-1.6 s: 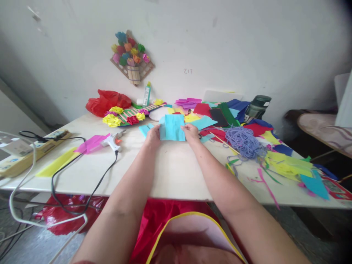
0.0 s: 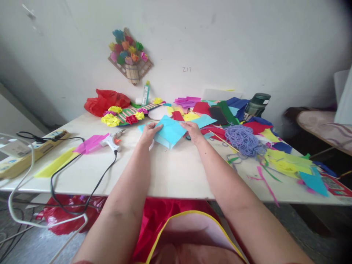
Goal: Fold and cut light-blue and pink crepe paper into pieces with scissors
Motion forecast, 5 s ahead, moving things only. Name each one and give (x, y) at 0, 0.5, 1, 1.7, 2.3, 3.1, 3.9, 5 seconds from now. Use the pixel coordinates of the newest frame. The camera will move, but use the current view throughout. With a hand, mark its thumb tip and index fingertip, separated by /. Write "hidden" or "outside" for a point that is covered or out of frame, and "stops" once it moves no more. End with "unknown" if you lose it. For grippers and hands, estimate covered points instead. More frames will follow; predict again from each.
black-handled scissors: hidden hidden hidden (189, 133) (183, 127) (169, 133) stops
small folded light-blue crepe paper: (170, 131) (168, 125) (169, 129) (156, 120) (156, 119) (148, 118) stops
left hand: (163, 126)/(161, 128) (162, 123)/(161, 122) (166, 129)/(167, 124) (154, 121)/(152, 119) (152, 119)/(150, 118) (145, 119)/(148, 118) stops
right hand: (180, 123)/(181, 128) (175, 126)/(180, 130) (179, 127)/(182, 130) (191, 136)/(191, 133) (179, 128)/(181, 127) (166, 129)/(166, 134) (163, 130)/(165, 135) (163, 131)/(167, 135)

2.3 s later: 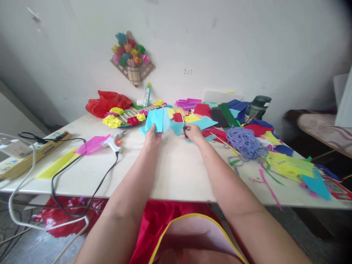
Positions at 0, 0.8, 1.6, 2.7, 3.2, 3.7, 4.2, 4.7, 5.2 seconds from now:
black-handled scissors: (185, 128) (171, 134) (170, 135) (171, 135) stops
small folded light-blue crepe paper: (157, 120) (150, 120) (150, 120) (151, 120) (151, 120) (154, 120) stops
left hand: (153, 120)/(151, 119) (147, 121)/(149, 119) (147, 123)/(149, 122) (147, 123)/(148, 121) (148, 123)/(149, 122) (150, 123)/(150, 121) stops
right hand: (181, 130)/(182, 129) (168, 130)/(168, 136) (164, 132)/(167, 137) (164, 132)/(168, 136) (165, 132)/(169, 129) (168, 130)/(170, 129) stops

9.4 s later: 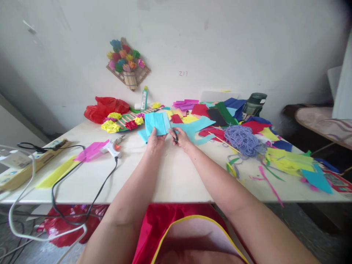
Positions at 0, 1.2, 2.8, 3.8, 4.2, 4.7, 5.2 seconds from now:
black-handled scissors: (174, 133) (175, 133) (179, 132) (196, 128) (199, 135) stops
small folded light-blue crepe paper: (157, 123) (158, 124) (154, 121) (148, 129) (146, 131) (144, 135) (144, 135)
left hand: (154, 127)/(154, 124) (155, 127)/(156, 124) (150, 124)/(149, 121) (145, 129)/(146, 131) (144, 132)/(138, 130) (160, 130)/(159, 125) (181, 136)/(181, 134)
right hand: (169, 129)/(171, 129) (170, 127)/(172, 128) (175, 135)/(179, 135) (193, 129)/(198, 129) (200, 135)/(203, 132) (200, 135)/(202, 131) (201, 133)/(204, 130)

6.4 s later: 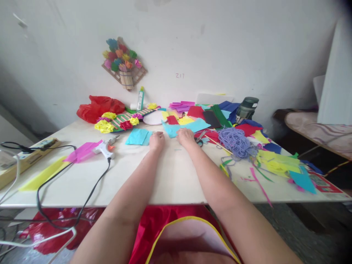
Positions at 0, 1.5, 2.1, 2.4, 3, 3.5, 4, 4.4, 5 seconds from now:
long light-blue crepe paper sheet: (185, 128) (169, 126) (172, 126) (169, 127) (169, 127) (183, 124) (181, 126) (182, 127) (172, 131)
left hand: (162, 135)/(163, 134) (157, 126)/(160, 123) (163, 127)/(163, 123) (157, 124)/(159, 127) (158, 125)/(159, 130) (154, 123)/(159, 129) (162, 127)/(162, 128) (162, 127)/(161, 128) (160, 126)/(158, 128)
right hand: (178, 135)/(177, 136) (170, 126)/(165, 137) (178, 124)/(176, 123) (176, 125)/(173, 126) (176, 124)/(174, 124) (195, 120)/(194, 118) (193, 122)/(193, 120) (193, 121)/(192, 119) (177, 129)/(179, 128)

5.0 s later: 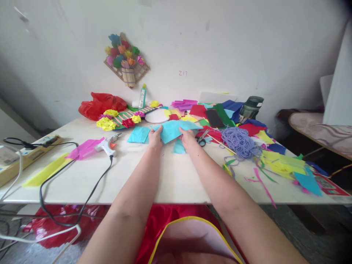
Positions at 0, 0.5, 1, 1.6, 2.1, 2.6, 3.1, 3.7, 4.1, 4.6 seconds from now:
black-handled scissors: (202, 139) (202, 139) hidden hidden hidden hidden hidden (196, 140) (196, 133) (195, 124)
long light-blue crepe paper sheet: (175, 130) (175, 129) (178, 129) (167, 130) (167, 132) (168, 130) (166, 125) (158, 121) (158, 121) (157, 118)
left hand: (163, 125)/(160, 126) (152, 124)/(155, 121) (169, 126)/(164, 121) (168, 126)/(168, 125) (173, 129)/(172, 126) (173, 128)/(171, 125) (172, 125)/(170, 122) (165, 121)/(162, 119) (164, 121)/(162, 119) (164, 118)/(160, 115)
right hand: (179, 127)/(181, 126) (182, 127)/(184, 124) (182, 129)/(181, 125) (178, 126)/(177, 124) (177, 128)/(179, 129) (175, 128)/(181, 132) (180, 127)/(181, 130) (194, 141)/(198, 137) unknown

